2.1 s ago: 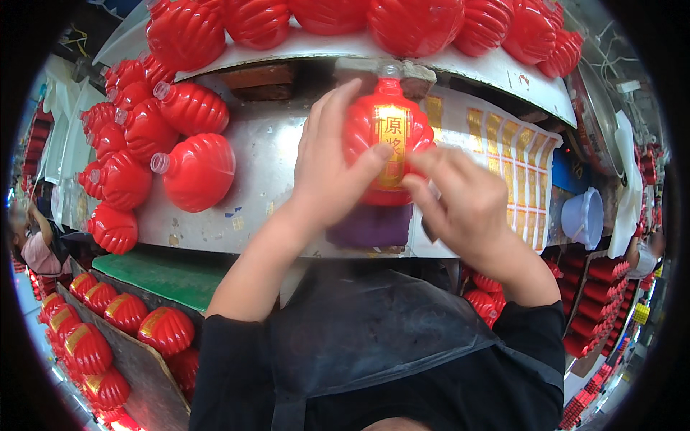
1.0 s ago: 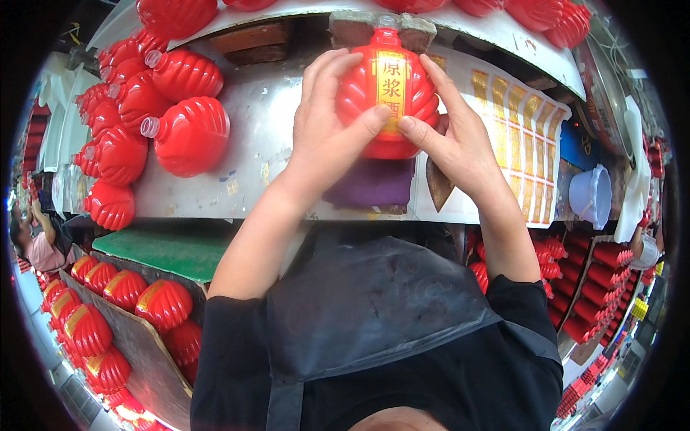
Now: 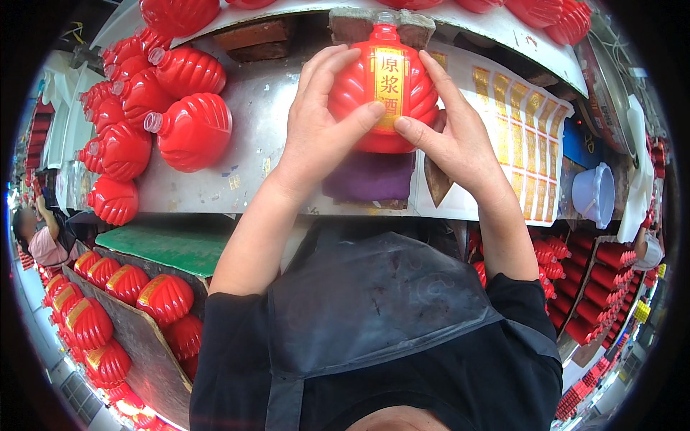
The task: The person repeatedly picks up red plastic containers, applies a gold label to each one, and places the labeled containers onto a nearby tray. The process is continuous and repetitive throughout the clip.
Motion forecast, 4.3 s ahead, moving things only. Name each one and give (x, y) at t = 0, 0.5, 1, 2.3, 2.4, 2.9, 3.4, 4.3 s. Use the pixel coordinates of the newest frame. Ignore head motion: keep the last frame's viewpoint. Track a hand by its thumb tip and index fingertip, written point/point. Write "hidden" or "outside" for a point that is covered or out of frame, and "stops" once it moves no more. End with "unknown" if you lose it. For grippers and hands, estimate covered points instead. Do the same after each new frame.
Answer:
red ribbed bottle: (384, 95) (384, 95) (383, 95) (390, 97) (389, 100) (387, 95) (386, 95) (387, 114)
gold label: (388, 89) (389, 89) (388, 88) (391, 95) (391, 98) (390, 90) (387, 89) (390, 123)
dark brown scraper: (438, 175) (445, 170) (438, 173) (429, 55) (410, 57) (400, 138) (407, 131) (441, 153)
left hand: (377, 108)/(355, 54) (366, 97)/(355, 54) (379, 110)/(353, 51) (384, 104)/(380, 46) (385, 104)/(377, 44) (367, 92)/(346, 47) (372, 110)/(339, 53) (387, 86)/(367, 59)
right hand: (397, 120)/(425, 55) (410, 111)/(423, 62) (403, 116)/(425, 59) (427, 45)/(413, 20) (417, 56)/(399, 31) (416, 144)/(414, 142) (429, 149)/(428, 146) (409, 91)/(406, 68)

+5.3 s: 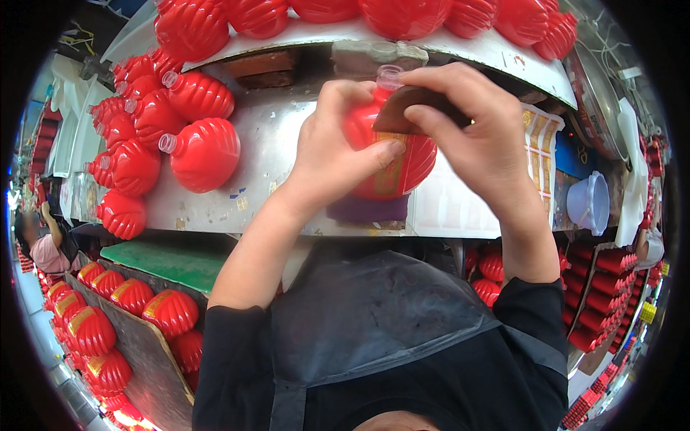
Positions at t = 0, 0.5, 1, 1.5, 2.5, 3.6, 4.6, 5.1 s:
red ribbed bottle: (390, 145) (379, 137) (379, 125) (379, 122) (385, 130) (380, 139) (386, 146) (379, 152)
gold label: (390, 159) (385, 146) (380, 122) (384, 119) (394, 123) (381, 145) (391, 156) (387, 156)
dark brown scraper: (415, 111) (395, 128) (371, 199) (410, 169) (397, 62) (425, 78) (398, 88) (422, 116)
left hand: (399, 146)/(364, 93) (373, 84)/(365, 85) (340, 84)/(355, 75) (353, 132)/(330, 98) (364, 133)/(329, 87) (348, 87)/(356, 76) (362, 104)/(349, 81) (388, 99)/(380, 79)
right hand: (420, 108)/(410, 77) (412, 150)/(402, 136) (386, 204)/(376, 199) (425, 183)/(421, 171) (395, 53)/(388, 32) (425, 80)/(427, 51) (405, 88)/(394, 60) (422, 113)/(421, 84)

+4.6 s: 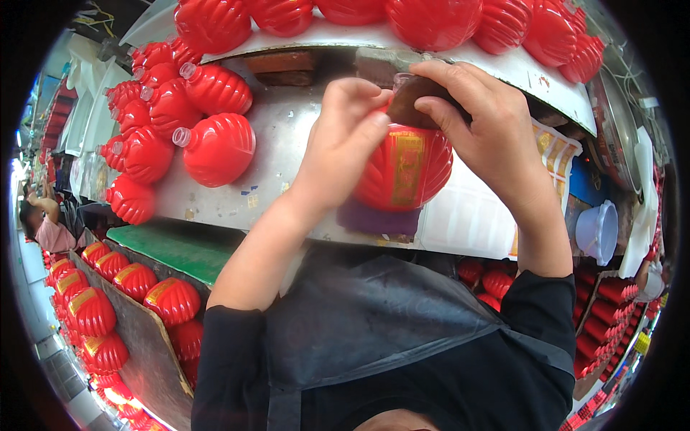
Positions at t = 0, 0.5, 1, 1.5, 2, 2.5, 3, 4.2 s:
red ribbed bottle: (402, 156) (394, 157) (338, 161) (132, 401) (121, 368) (173, 302) stops
gold label: (406, 167) (402, 161) (360, 170) (121, 392) (110, 362) (159, 292) stops
dark brown scraper: (420, 103) (443, 134) (414, 110) (348, 81) (378, 80) (234, 135) hidden hidden
red ribbed bottle: (218, 149) (218, 149) (218, 149) (218, 149) (218, 149) (219, 153) (367, 116) (609, 126)
red ribbed bottle: (143, 155) (143, 155) (143, 155) (143, 155) (143, 155) (143, 155) (143, 155) (188, 178)
left hand: (383, 116)/(371, 89) (409, 113)/(403, 90) (270, 275)/(232, 246) (103, 408)/(104, 408) (95, 364)/(98, 370) (93, 383)/(87, 391) (142, 193)/(114, 194) (137, 174)/(135, 160)
right hand: (428, 104)/(419, 74) (442, 131)/(444, 102) (424, 92)/(413, 54) (333, 50)/(314, 59) (340, 43)/(334, 55) (188, 132)/(193, 108) (407, 72)/(411, 77) (616, 139)/(622, 149)

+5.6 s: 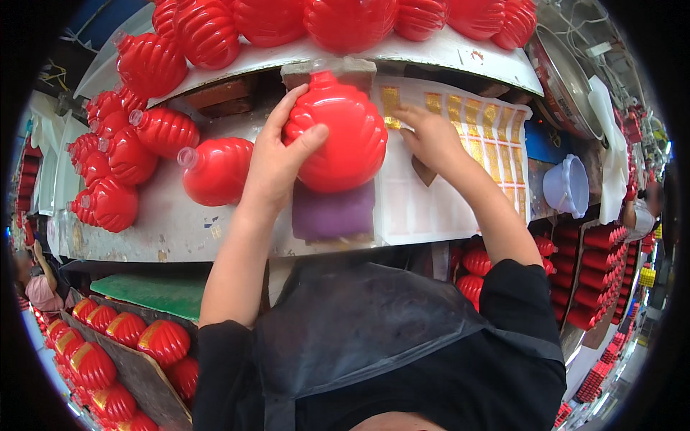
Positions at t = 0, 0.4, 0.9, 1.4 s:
dark brown scraper: (424, 170) (435, 217) (445, 275) (383, 195)
gold label: (390, 107) (421, 196) (421, 218) (350, 113)
left hand: (326, 125)/(306, 89) (345, 188)/(291, 114) (334, 175)/(281, 118) (325, 133)/(299, 110)
right hand: (402, 128)/(395, 108) (424, 233)/(419, 207) (427, 240)/(425, 233) (367, 145)/(350, 130)

